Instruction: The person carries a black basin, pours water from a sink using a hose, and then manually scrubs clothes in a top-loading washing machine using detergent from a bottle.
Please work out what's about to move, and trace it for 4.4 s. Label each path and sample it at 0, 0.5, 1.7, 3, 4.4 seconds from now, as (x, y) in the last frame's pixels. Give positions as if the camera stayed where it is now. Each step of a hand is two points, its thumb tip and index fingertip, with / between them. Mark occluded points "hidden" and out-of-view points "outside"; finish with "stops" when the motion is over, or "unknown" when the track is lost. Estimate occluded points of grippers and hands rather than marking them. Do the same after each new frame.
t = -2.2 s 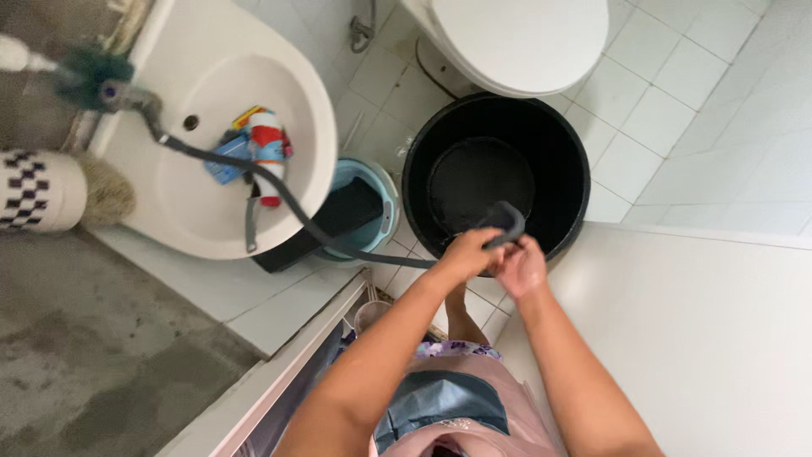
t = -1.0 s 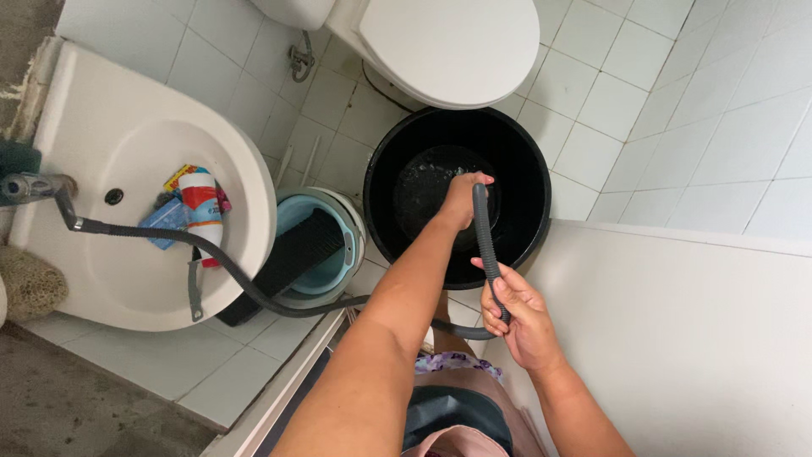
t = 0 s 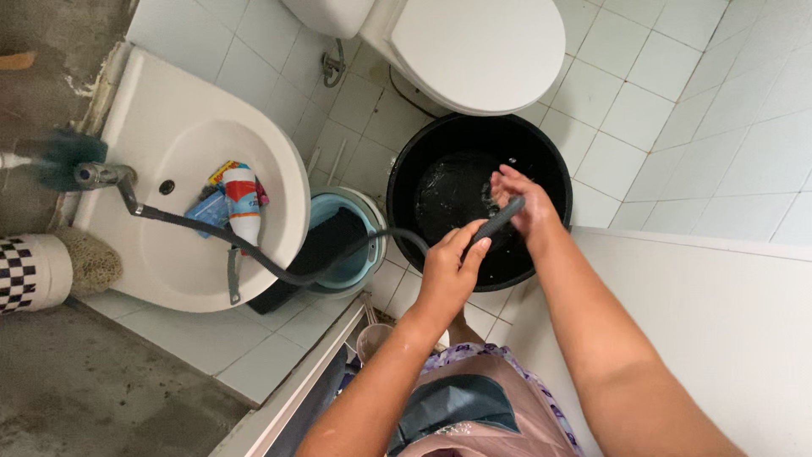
dark gray hose: (304, 279) (310, 296) (325, 289) (287, 290) (321, 239)
left hand: (487, 241)/(486, 222) (488, 251)/(488, 231) (504, 179)/(509, 193) (450, 288)/(466, 268) outside
right hand: (507, 178)/(503, 169) (485, 187)/(501, 185) (521, 267)/(499, 266) (496, 270)/(490, 261) (423, 391)/(420, 376)

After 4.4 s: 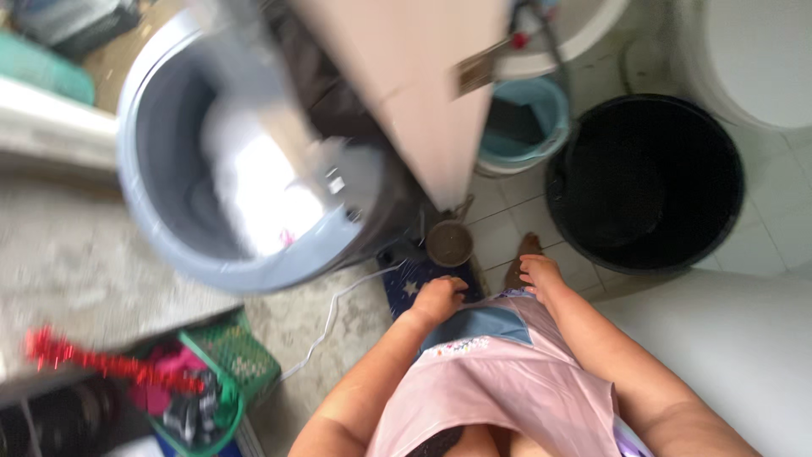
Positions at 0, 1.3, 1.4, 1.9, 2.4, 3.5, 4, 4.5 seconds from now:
left hand: (461, 296)/(465, 286) (330, 344)/(325, 334) (328, 341)/(324, 339) (328, 350)/(328, 327) (270, 340)/(277, 319) (128, 370)/(137, 356) (165, 372)/(171, 361) (164, 369)/(172, 358)
right hand: (521, 265)/(519, 256) (381, 316)/(379, 310) (395, 307)/(397, 302) (384, 312)/(373, 293) (337, 337)/(326, 322) (236, 342)/(228, 331) (230, 330)/(222, 320) (234, 332)/(225, 321)

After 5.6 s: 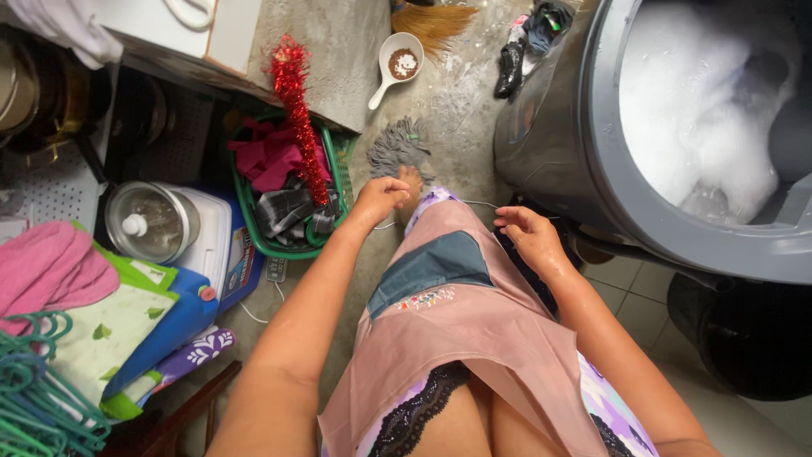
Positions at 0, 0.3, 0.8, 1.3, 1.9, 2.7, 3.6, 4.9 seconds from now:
lavender garment: hidden hidden hidden outside outside outside outside (811, 89)
left hand: (406, 196)/(409, 191) (455, 178)/(459, 172) outside (691, 70)/(707, 71) (645, 100)/(654, 100) (623, 159)/(646, 155) (725, 78)/(735, 90) (555, 112)/(556, 117)
right hand: (512, 229)/(499, 215) (530, 195)/(523, 177) (681, 83)/(674, 64) (686, 159)/(694, 139) (701, 161)/(708, 149) (714, 164)/(721, 157) (701, 161)/(698, 158) (712, 161)/(711, 158)

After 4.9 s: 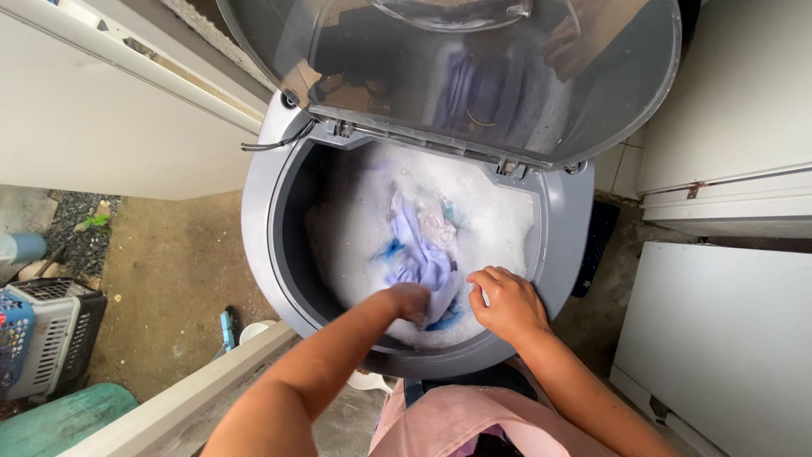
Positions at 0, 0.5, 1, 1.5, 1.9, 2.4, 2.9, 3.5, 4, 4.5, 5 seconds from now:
dark gray-purple underwear: hidden hidden hidden hidden hidden (434, 261) (408, 245) (380, 232) (436, 226) (431, 239) (423, 254)
teal garment: (392, 249) (420, 186) (428, 232) (355, 234) (355, 234) (355, 234) (355, 234) (355, 234) (355, 234) hidden hidden
lavender garment: (425, 263) (436, 282) stops
left hand: (419, 323)/(421, 313) (453, 193)/(444, 178) (422, 284)/(425, 280) (450, 221)/(459, 197) (458, 246)/(462, 233) (424, 268)/(422, 248) (384, 262)/(374, 241) (398, 245)/(382, 232) (447, 223)/(436, 232) (431, 225)/(425, 227) (408, 222)/(393, 216)
right hand: (477, 287)/(473, 282) (476, 282)/(472, 274) (473, 284)/(469, 277) (471, 284)/(468, 274) (469, 282)/(464, 272) (469, 283)/(465, 276) (472, 286)/(468, 277) (448, 227)/(440, 218) (436, 205)/(419, 203) (438, 213)/(427, 218) (425, 228)/(422, 228)

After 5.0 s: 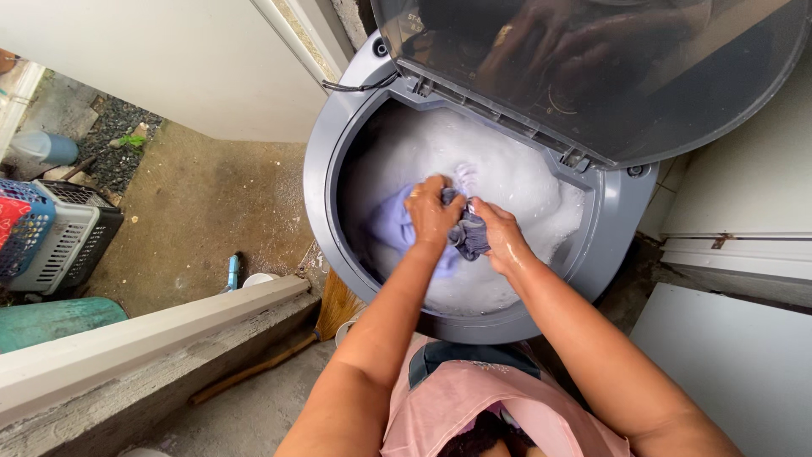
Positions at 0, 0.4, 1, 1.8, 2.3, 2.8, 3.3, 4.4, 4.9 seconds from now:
dark gray-purple underwear: (468, 230) (476, 222) (453, 233) (484, 208) (444, 202) (473, 213) (451, 239) (464, 189) (488, 219)
left hand: (461, 196)/(449, 186) (453, 207)/(451, 200) (524, 205)/(513, 214) (454, 205)/(455, 207) (390, 168)/(388, 155) (451, 193)/(451, 192) (505, 198)/(497, 209) (442, 156)/(439, 153) (436, 192)/(431, 187)
right hand: (477, 205)/(472, 205) (502, 204)/(497, 198) (492, 204)/(479, 207) (498, 224)/(502, 167) (494, 226)/(492, 202) (507, 203)/(505, 199) (494, 207)/(483, 218) (520, 232)/(508, 191) (534, 186)/(535, 201)

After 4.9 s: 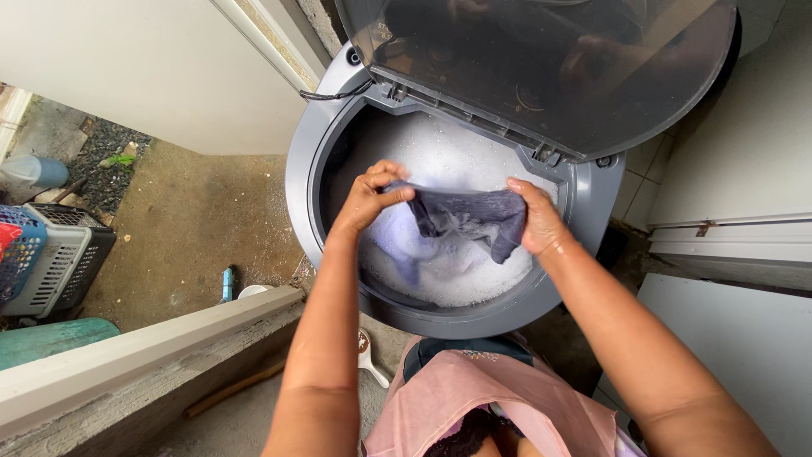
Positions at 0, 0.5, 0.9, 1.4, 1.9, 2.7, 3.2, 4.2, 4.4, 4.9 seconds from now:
dark gray-purple underwear: (467, 215) (473, 243) (460, 216) (448, 199) (450, 234) (471, 209) (460, 212) (475, 232) (457, 227) (457, 219)
left hand: (414, 191)/(410, 187) (484, 180)/(476, 195) (459, 177)/(448, 180) (434, 179)/(432, 186) (509, 208)/(495, 226) (450, 193)/(460, 194) (446, 181)/(443, 176) (487, 170)/(473, 190) (531, 204)/(513, 220) (536, 197)/(518, 214)
right hand: (510, 180)/(513, 195) (479, 200)/(465, 204) (478, 196)/(458, 202) (469, 223)/(465, 207) (479, 212)/(465, 210) (483, 194)/(471, 177) (466, 232)/(478, 239) (483, 192)/(466, 205) (507, 190)/(478, 193) (500, 200)/(481, 199)

